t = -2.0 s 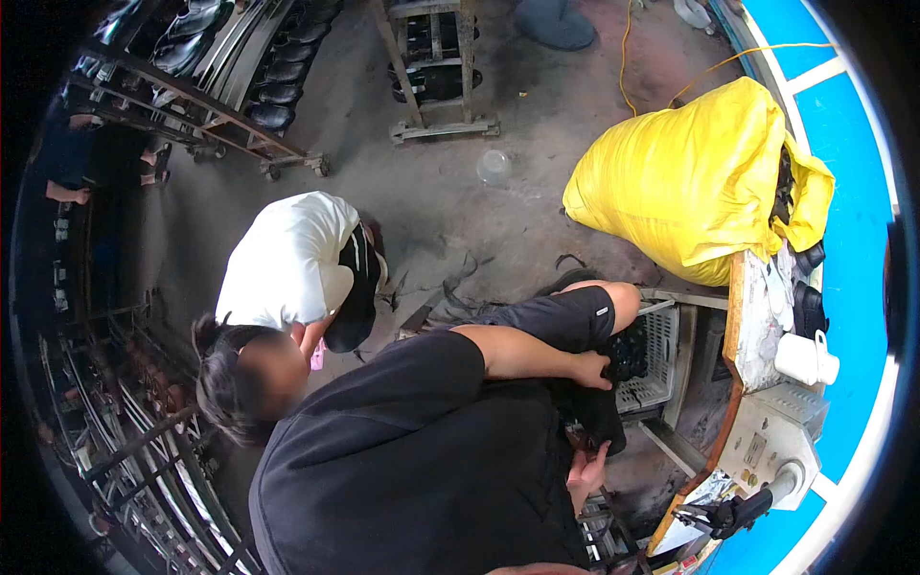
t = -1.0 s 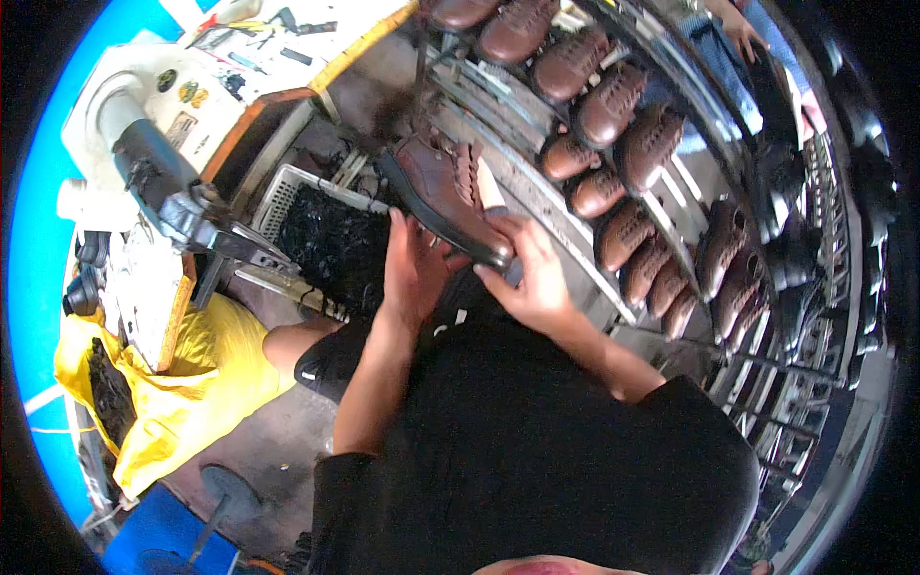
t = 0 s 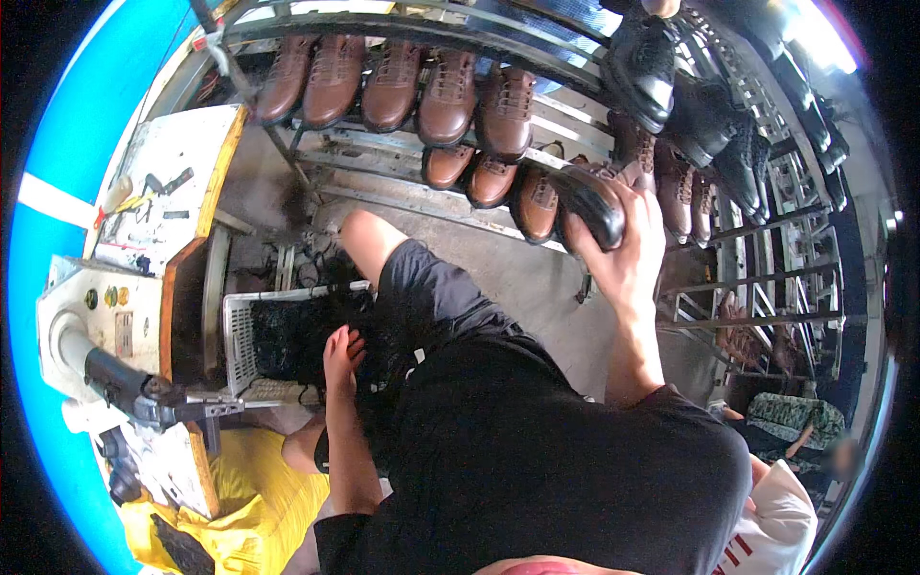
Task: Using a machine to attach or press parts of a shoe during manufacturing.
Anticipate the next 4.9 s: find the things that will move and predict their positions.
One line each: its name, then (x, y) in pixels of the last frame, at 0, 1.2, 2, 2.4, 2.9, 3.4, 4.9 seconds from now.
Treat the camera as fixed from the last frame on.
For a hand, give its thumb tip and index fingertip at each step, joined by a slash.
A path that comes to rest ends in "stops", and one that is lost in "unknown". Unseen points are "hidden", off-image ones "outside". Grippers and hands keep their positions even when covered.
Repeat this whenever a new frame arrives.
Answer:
brown leather shoe with black sole: (592, 201) hidden (485, 155) stops
brown leather shoe with black sole: hidden (395, 280) (284, 281) (272, 276) (253, 347) (267, 398) (282, 351)
left hand: (344, 329)/(348, 327) (318, 351)/(332, 321) (295, 371)/(222, 375) (301, 370)/(232, 365) (285, 428)/(235, 422) (295, 464)/(253, 475) (296, 387)/(245, 379)
right hand: (585, 221)/(611, 183) (473, 237)/(457, 196) (364, 190)/(338, 176) (333, 171)/(310, 156) (292, 229)/(269, 209) (308, 291)/(271, 263) (327, 348)/(278, 306)

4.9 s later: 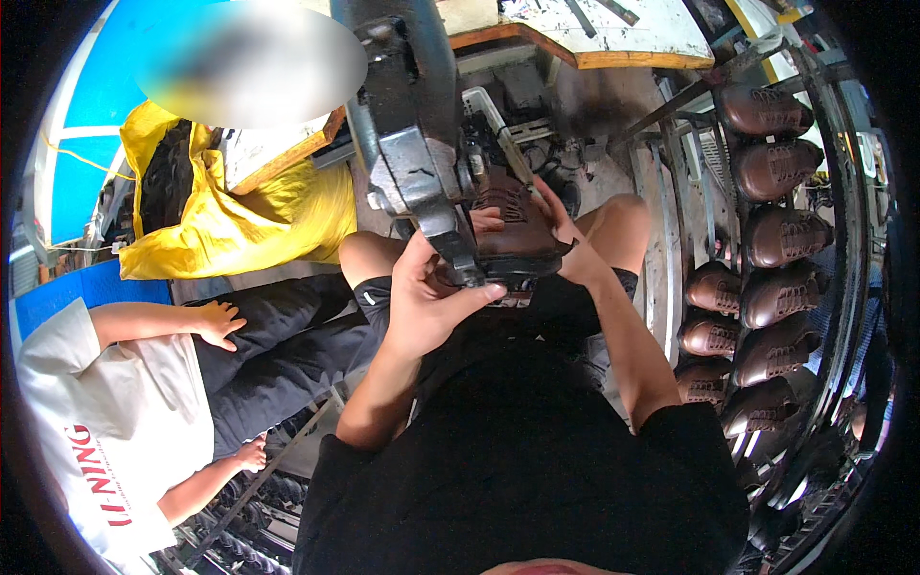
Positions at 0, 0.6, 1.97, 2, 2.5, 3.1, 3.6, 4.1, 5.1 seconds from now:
brown leather shoe with black sole: (510, 227) (559, 209) (573, 217) (574, 216) (572, 219) (582, 207) (533, 236) (464, 238) (512, 243)
left hand: (501, 291)/(482, 222) (473, 273)/(440, 214) (517, 294)/(500, 224) (517, 294)/(501, 223) (501, 293)/(477, 224) (490, 287)/(458, 228) (436, 281)/(403, 239) (363, 279)/(360, 230) (509, 286)/(479, 222)
right hand: (521, 263)/(536, 181) (634, 237)/(638, 155) (622, 245)/(639, 171) (615, 245)/(635, 172) (625, 249)/(642, 169) (660, 237)/(668, 145) (650, 266)/(670, 143) (563, 279)/(587, 176) (548, 272)/(532, 211)

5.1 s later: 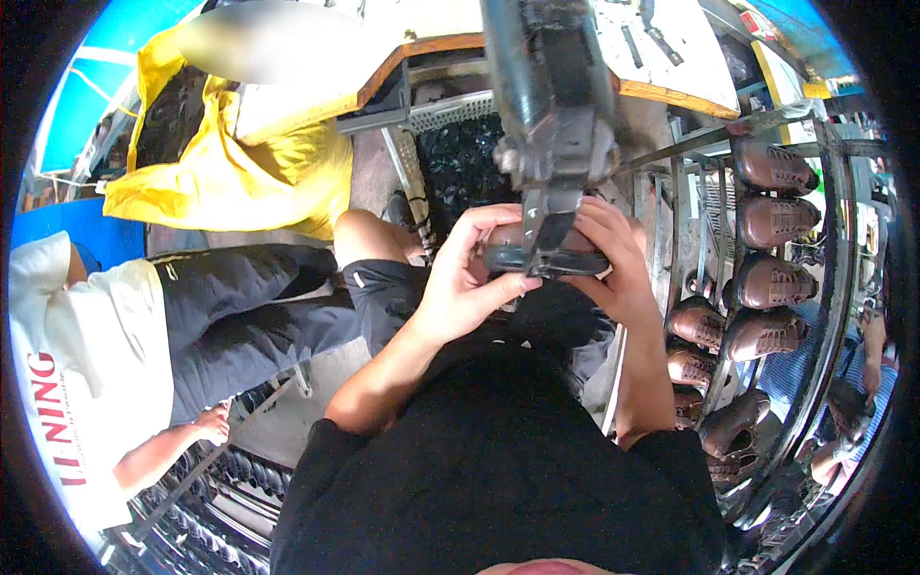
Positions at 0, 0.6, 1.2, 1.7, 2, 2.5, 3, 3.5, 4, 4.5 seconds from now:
brown leather shoe with black sole: (543, 244) (587, 216) (595, 210) (497, 236) (454, 273) (415, 301) (393, 317) (410, 315) (463, 295) (575, 251)
left hand: (535, 286)/(518, 217) (550, 291)/(533, 215) (512, 287)/(482, 214) (469, 273)/(457, 216) (475, 297)/(458, 257) (413, 316)/(393, 276) (394, 326)/(371, 291) (408, 325)/(384, 287) (467, 305)/(455, 264) (488, 263)/(497, 205)
right hand: (566, 280)/(569, 218) (615, 267)/(594, 210) (620, 269)/(580, 220) (560, 275)/(545, 218) (493, 267)/(473, 243) (454, 276)/(425, 261) (421, 297)/(403, 276) (445, 300)/(420, 273) (504, 284)/(471, 250) (667, 262)/(644, 226)

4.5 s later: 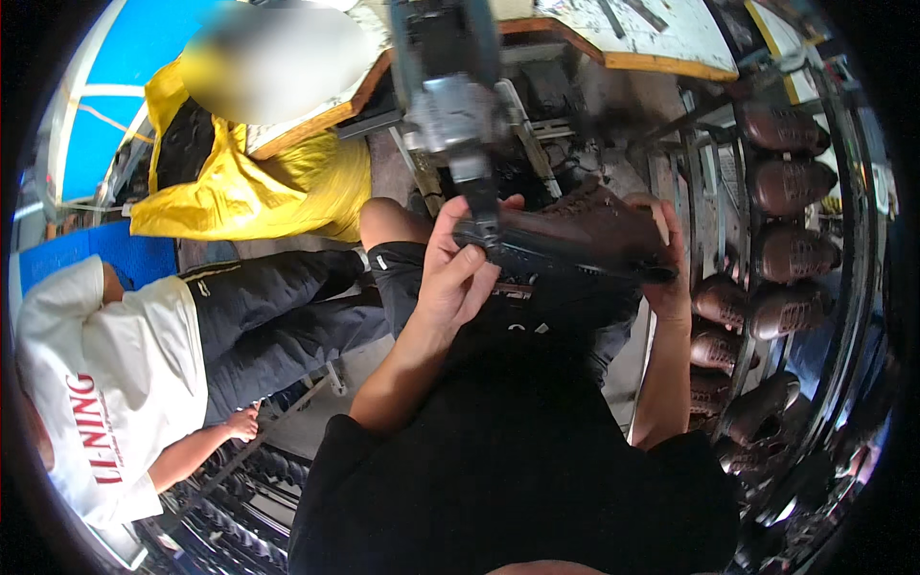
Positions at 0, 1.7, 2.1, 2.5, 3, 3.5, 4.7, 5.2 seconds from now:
brown leather shoe with black sole: (572, 237) (494, 222) (460, 227) (485, 246) (500, 242) (500, 253) (494, 230) (466, 214)
left hand: (474, 255)/(483, 198) (376, 260)/(356, 214) (348, 266)/(328, 227) (502, 299)/(469, 179) (519, 301)/(486, 185) (496, 308)/(469, 199) (105, 178)/(99, 165) (474, 284)/(424, 182)
right hand: (674, 243)/(650, 208) (580, 285)/(608, 180) (528, 282)/(545, 179) (531, 275)/(515, 182) (537, 280)/(525, 178) (529, 297)/(548, 205) (511, 276)/(524, 201) (485, 288)/(512, 198)

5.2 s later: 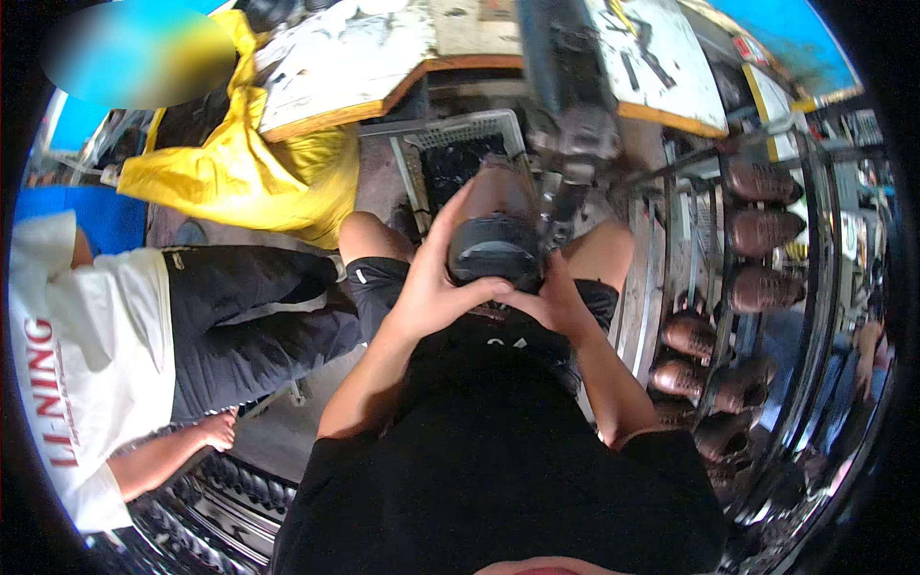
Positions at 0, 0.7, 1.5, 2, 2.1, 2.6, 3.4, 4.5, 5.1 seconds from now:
brown leather shoe with black sole: (496, 227) (484, 253) (494, 245) (469, 255) (469, 253) (563, 252) (565, 241) (448, 272) (396, 282)
left hand: (508, 290)/(468, 192) (488, 292)/(439, 206) (486, 291)/(453, 217) (491, 299)/(441, 212) (493, 302)/(440, 212) (561, 305)/(541, 201) (543, 295)/(516, 219) (395, 269)/(442, 251) (340, 285)/(402, 247)
right hand: (500, 298)/(529, 219) (496, 301)/(500, 243) (499, 293)/(517, 227) (484, 309)/(495, 236) (483, 307)/(497, 231) (521, 291)/(549, 218) (579, 277)/(584, 196) (498, 309)/(456, 304) (442, 291)/(441, 254)

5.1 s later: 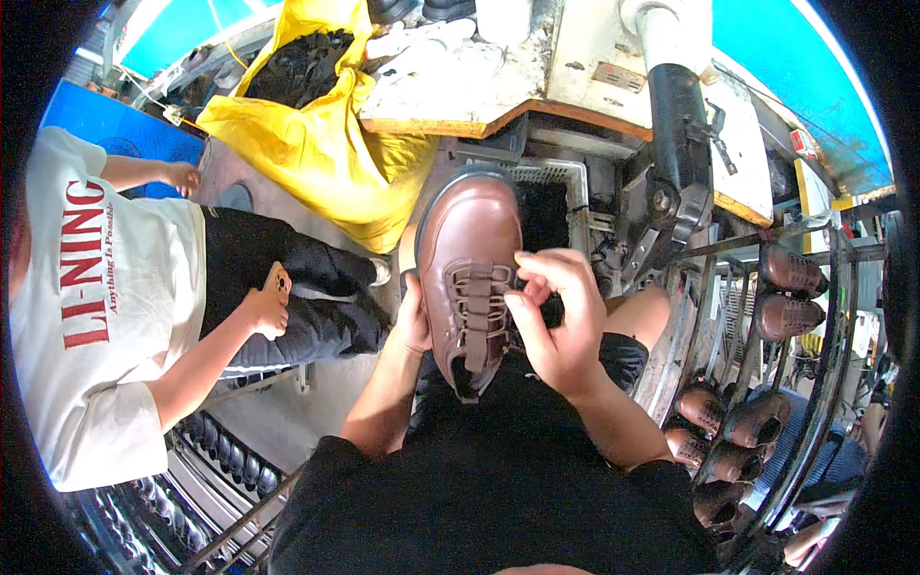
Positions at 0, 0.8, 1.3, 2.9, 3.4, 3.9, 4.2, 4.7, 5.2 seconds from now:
brown leather shoe with black sole: (470, 276) (492, 238) (486, 258) outside outside outside hidden hidden hidden
brown leather shoe with black sole: hidden hidden hidden (603, 559) (603, 559) outside (636, 443) (559, 328) (597, 300)
left hand: (400, 271)/(464, 256) (457, 262)/(469, 234) (425, 210)/(450, 185) (519, 305)/(522, 296) (525, 310)/(523, 299) (532, 311)/(531, 300) (552, 323)/(560, 300) (507, 315)/(521, 275) (570, 304)/(551, 229)
right hand: (512, 295)/(524, 259) (539, 271)/(516, 262) (525, 294)/(502, 264) (667, 567)/outside outside (596, 574)/outside (657, 436)/(662, 431) (572, 303)/(557, 300) (683, 345)/(686, 310)

